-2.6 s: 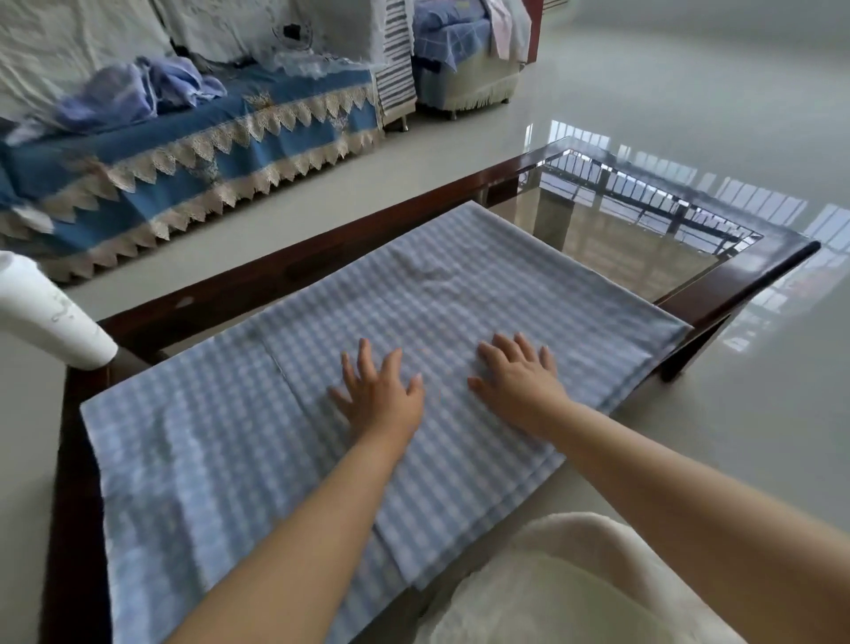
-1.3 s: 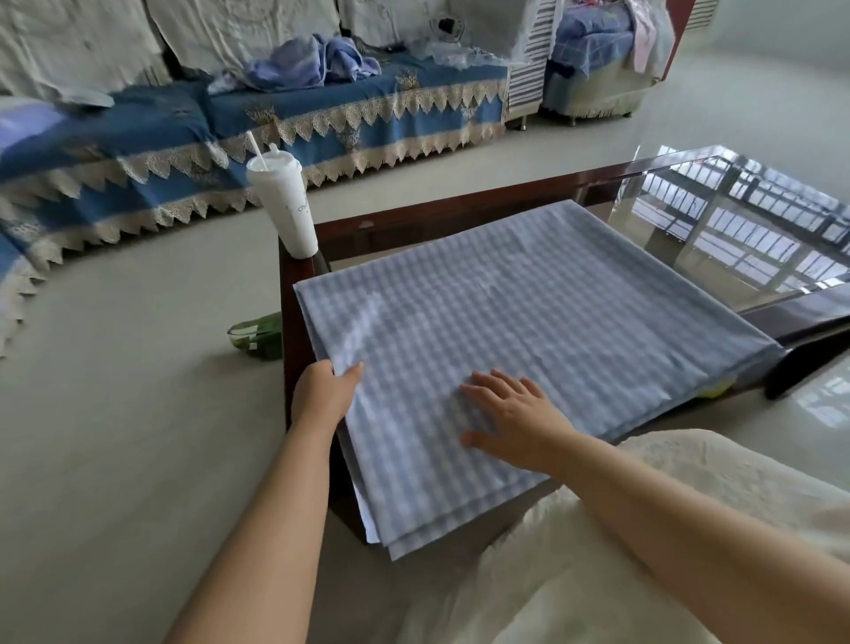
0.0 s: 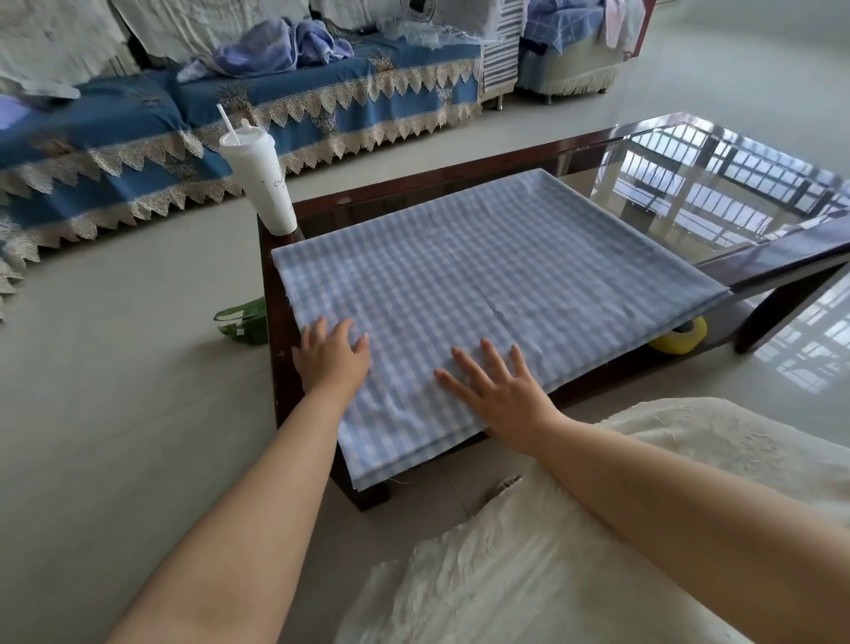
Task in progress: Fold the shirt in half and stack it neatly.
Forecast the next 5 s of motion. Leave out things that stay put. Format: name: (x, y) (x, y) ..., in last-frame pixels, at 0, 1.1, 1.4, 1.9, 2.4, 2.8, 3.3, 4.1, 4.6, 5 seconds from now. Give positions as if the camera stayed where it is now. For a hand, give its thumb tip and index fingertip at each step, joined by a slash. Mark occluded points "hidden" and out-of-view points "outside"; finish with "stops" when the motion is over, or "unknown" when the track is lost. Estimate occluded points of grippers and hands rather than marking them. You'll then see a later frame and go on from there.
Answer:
blue and white checked cloth: (478, 303) (505, 290) (511, 280) (534, 251) (579, 258) (580, 255) (576, 245) (529, 264) (522, 259) (525, 257)
left hand: (362, 333)/(349, 318) (396, 377)/(395, 382) (377, 325)/(391, 327) (401, 188)/(409, 193) (521, 238)/(504, 226) (559, 232)/(553, 212) (618, 379)/(632, 303) (462, 326)/(479, 298) (442, 313)/(470, 281) (445, 277)/(458, 285)
right hand: (481, 410)/(441, 364) (468, 402)/(453, 350) (488, 368)/(466, 336) (567, 317)/(545, 296) (659, 300)/(645, 312) (656, 298)/(651, 316) (652, 304)/(645, 316) (554, 309)/(556, 283) (629, 311)/(591, 288) (612, 341)/(594, 299)

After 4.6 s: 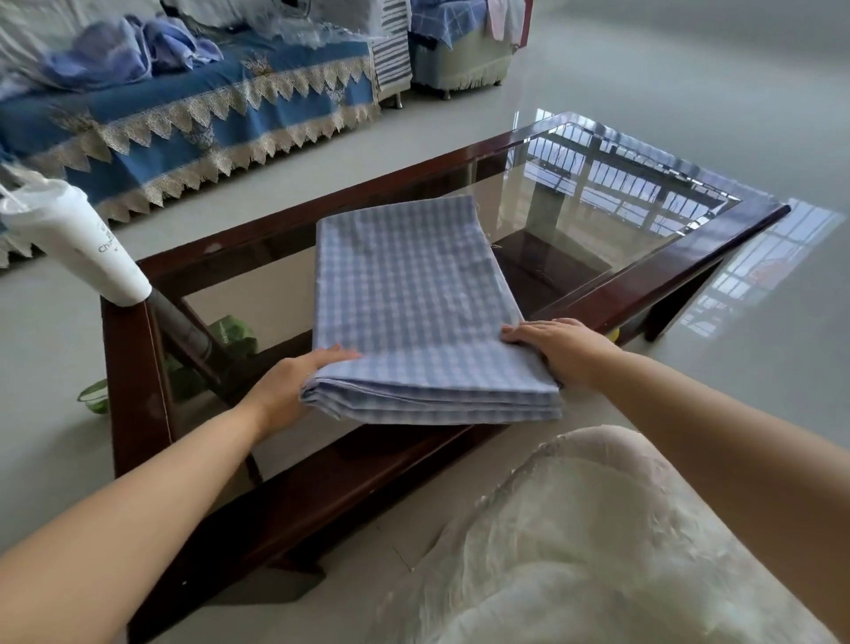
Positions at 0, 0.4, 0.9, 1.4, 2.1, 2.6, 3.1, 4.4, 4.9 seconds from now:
blue and white checked cloth: (418, 312) (420, 313) (430, 303) (425, 319) (429, 319) (427, 318) (430, 317) (439, 323) (453, 334)
left hand: (335, 390)/(360, 351) (327, 354)/(344, 362) (316, 312)/(315, 337) (310, 328)/(308, 362) (388, 356)/(397, 325) (378, 334)/(389, 315) (375, 326)/(391, 316) (333, 313)/(330, 334) (383, 314)/(403, 280)
right hand: (539, 353)/(498, 331) (527, 391)/(502, 345) (523, 333)/(519, 350) (515, 344)/(518, 370) (521, 335)/(528, 371) (478, 355)/(474, 320) (519, 401)/(508, 323) (528, 299)/(539, 325) (531, 301)/(546, 329)

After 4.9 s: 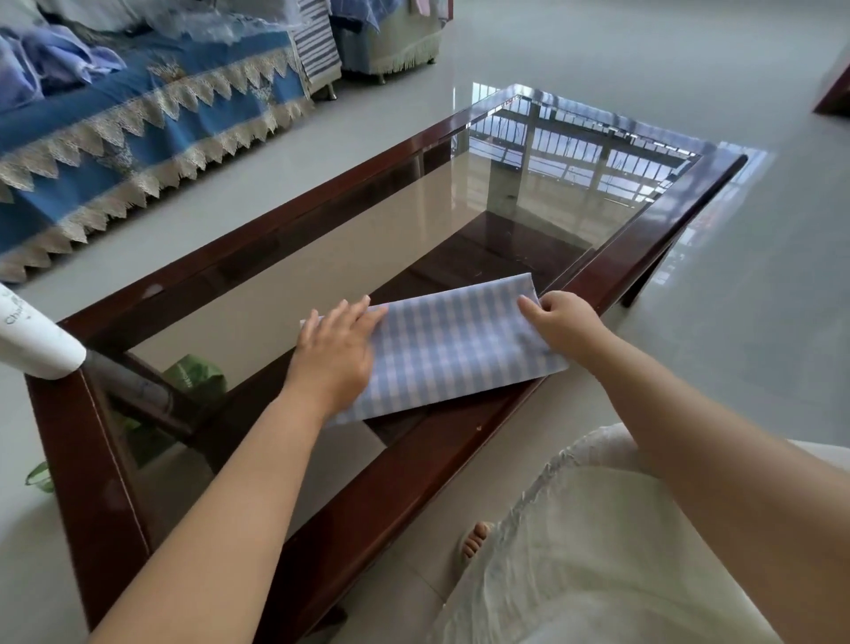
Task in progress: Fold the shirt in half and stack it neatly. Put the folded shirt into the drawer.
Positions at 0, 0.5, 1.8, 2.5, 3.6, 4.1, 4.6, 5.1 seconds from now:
blue and white checked cloth: (445, 348) (443, 346) (475, 465) outside outside outside outside outside
left hand: (363, 339)/(379, 297) (372, 315)/(367, 311) (472, 384)/(414, 348) outside outside outside outside outside
right hand: (521, 298)/(542, 326) (509, 288)/(534, 252) (487, 426)/(513, 424) outside outside outside outside outside

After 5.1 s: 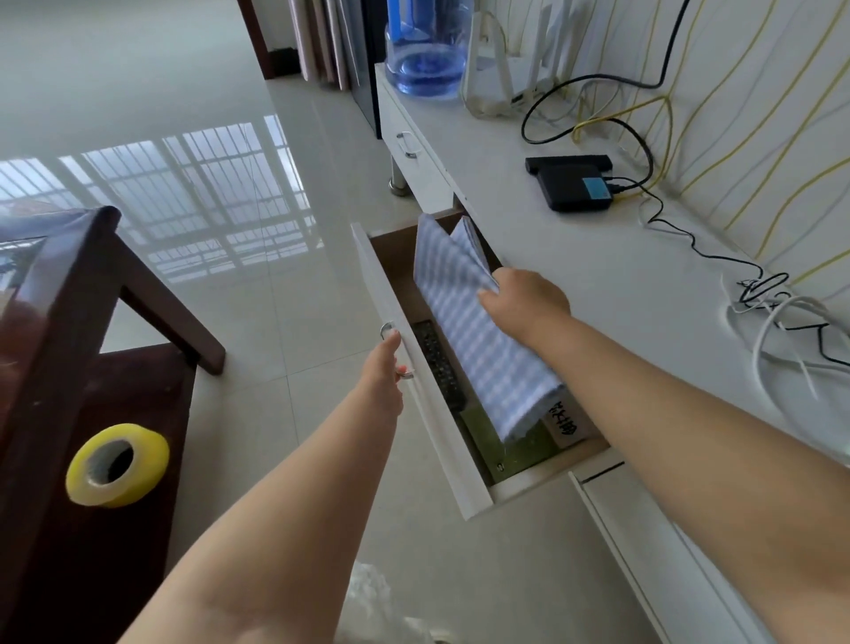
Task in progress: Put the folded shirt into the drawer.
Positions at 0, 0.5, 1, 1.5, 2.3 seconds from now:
blue and white checked cloth: (481, 332) (450, 313) (457, 331) (478, 326) hidden
white drawer with metal handle: (436, 359) (433, 359) (430, 362) (441, 355) (508, 314)
left hand: (400, 331)/(401, 353) (400, 340)/(400, 357) (396, 342)/(392, 365) (406, 326)/(409, 357) (510, 295)/(517, 307)
right hand: (483, 285)/(499, 300) (454, 294)/(462, 306) (462, 306)/(452, 283) (536, 291)/(524, 275) (545, 291)/(531, 271)

